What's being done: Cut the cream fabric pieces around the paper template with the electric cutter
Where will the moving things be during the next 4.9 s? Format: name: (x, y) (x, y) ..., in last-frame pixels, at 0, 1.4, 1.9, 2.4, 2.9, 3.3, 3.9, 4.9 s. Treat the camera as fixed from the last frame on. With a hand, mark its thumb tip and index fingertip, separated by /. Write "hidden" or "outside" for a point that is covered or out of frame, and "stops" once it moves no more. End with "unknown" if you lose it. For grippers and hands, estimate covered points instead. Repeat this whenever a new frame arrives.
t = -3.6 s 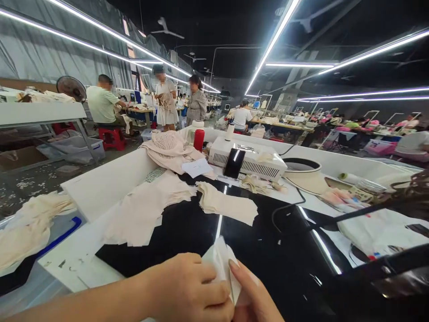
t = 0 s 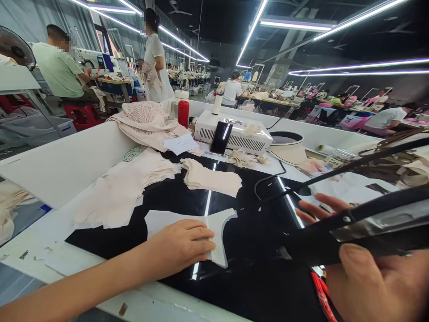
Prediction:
black electric cutter: (365, 233) (294, 242) (285, 243) (277, 238) (278, 237) (260, 230) (262, 230) (266, 225)
left hand: (209, 256)/(215, 248) (229, 266)/(221, 272) (228, 259)/(224, 261) (222, 254)/(227, 260) (220, 260)/(227, 267) (224, 273)/(224, 263) (223, 265)/(221, 261) (219, 265)/(221, 260)
right hand: (329, 226)/(356, 202) (288, 259)/(306, 216) (285, 260)/(304, 215) (286, 259)/(303, 219) (283, 257)/(298, 219) (285, 259)/(300, 218) (284, 258)/(300, 217) (277, 246)/(296, 211)

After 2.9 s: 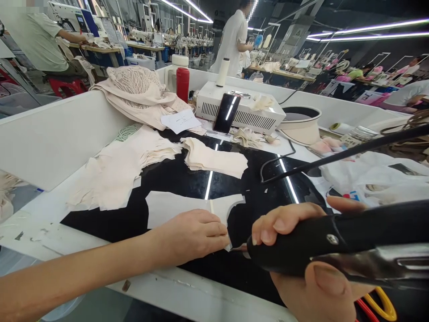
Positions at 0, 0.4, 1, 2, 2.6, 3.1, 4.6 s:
off-white curved fabric piece: (192, 207) (191, 208) (189, 209) (186, 211) (186, 211) (188, 210) (176, 222)
black electric cutter: (352, 243) (340, 241) (340, 240) (345, 230) (346, 228) (373, 229) (394, 195)
left hand: (222, 240)/(229, 245) (226, 252)/(226, 242) (225, 244)/(223, 240) (221, 244)/(223, 239) (223, 243)/(223, 241) (218, 247)/(223, 243) (242, 229)/(236, 238)
right hand: (310, 250)/(330, 203) (318, 255)/(336, 202) (315, 253)/(335, 201) (304, 237)/(329, 194) (304, 237)/(326, 195) (303, 237)/(322, 193) (321, 205)/(333, 191)

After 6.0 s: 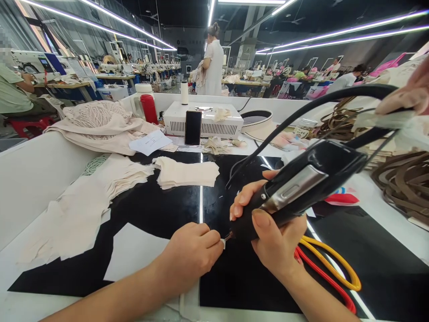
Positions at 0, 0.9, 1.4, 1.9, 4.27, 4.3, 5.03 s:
black electric cutter: (298, 188) (299, 198) (310, 199) (301, 200) (288, 185) (288, 185) (286, 192)
left hand: (219, 241)/(216, 252) (218, 244)/(214, 251) (199, 241)/(207, 246) (207, 253)/(211, 255) unknown
right hand: (252, 211)/(267, 178) (252, 217)/(266, 185) (256, 220)/(271, 186) (258, 219)/(270, 186) (246, 199)/(263, 174) (246, 200)/(262, 174) (240, 210)/(256, 181)

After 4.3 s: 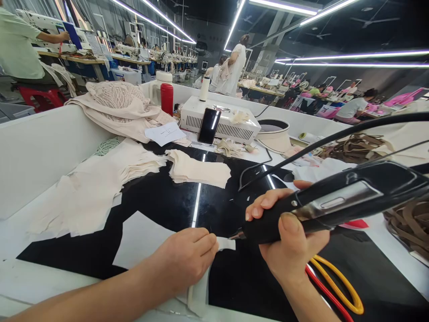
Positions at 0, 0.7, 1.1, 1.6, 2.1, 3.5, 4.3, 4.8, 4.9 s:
off-white curved fabric piece: (156, 240) (155, 240) (155, 240) (155, 239) (174, 230) (184, 231) stops
black electric cutter: (332, 201) (332, 208) (346, 211) (349, 219) (369, 251) (337, 217) (328, 226) (319, 209) (312, 205)
left hand: (209, 247)/(214, 247) (210, 248)/(214, 249) (205, 247)/(216, 250) (197, 252)/(212, 255) (189, 246)/(202, 255) (225, 310)/(224, 254) outside/(221, 268) (217, 321)/(218, 266) outside/(219, 267)
right hand: (279, 208)/(297, 184) (274, 217)/(292, 191) (292, 220)/(306, 192) (282, 224)/(305, 198) (297, 251)/(319, 217) (273, 221)/(292, 196) (270, 230)/(288, 201) (268, 220)/(284, 192) (263, 217)/(280, 191)

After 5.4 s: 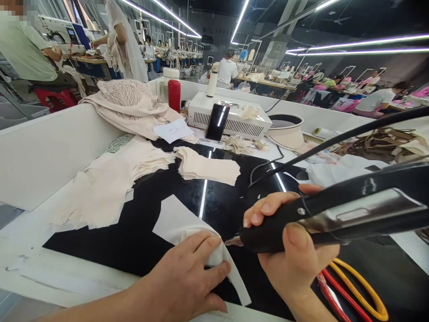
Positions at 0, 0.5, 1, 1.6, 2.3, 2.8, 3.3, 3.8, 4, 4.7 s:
off-white curved fabric piece: (195, 228) (200, 228) (206, 232) (208, 239) (208, 231) (207, 230) stops
black electric cutter: (345, 210) (339, 202) (408, 225) (407, 237) (396, 253) (372, 251) (355, 242) (352, 218) (353, 219) (343, 210)
left hand: (227, 316)/(228, 263) (221, 282)/(224, 251) (206, 260)/(208, 256) (242, 272)/(245, 271) (231, 263)/(232, 255) (229, 264)/(232, 256) (224, 264)/(231, 260) (218, 264)/(229, 259) (219, 264)/(231, 259) (225, 281)/(229, 255)
right hand: (283, 217)/(299, 190) (279, 210)/(300, 184) (338, 230)/(349, 197) (325, 241)/(345, 209) (339, 257)/(349, 217) (336, 257)/(350, 216) (330, 253)/(341, 210) (304, 228)/(317, 196) (300, 228)/(312, 197) (288, 222)/(304, 192)

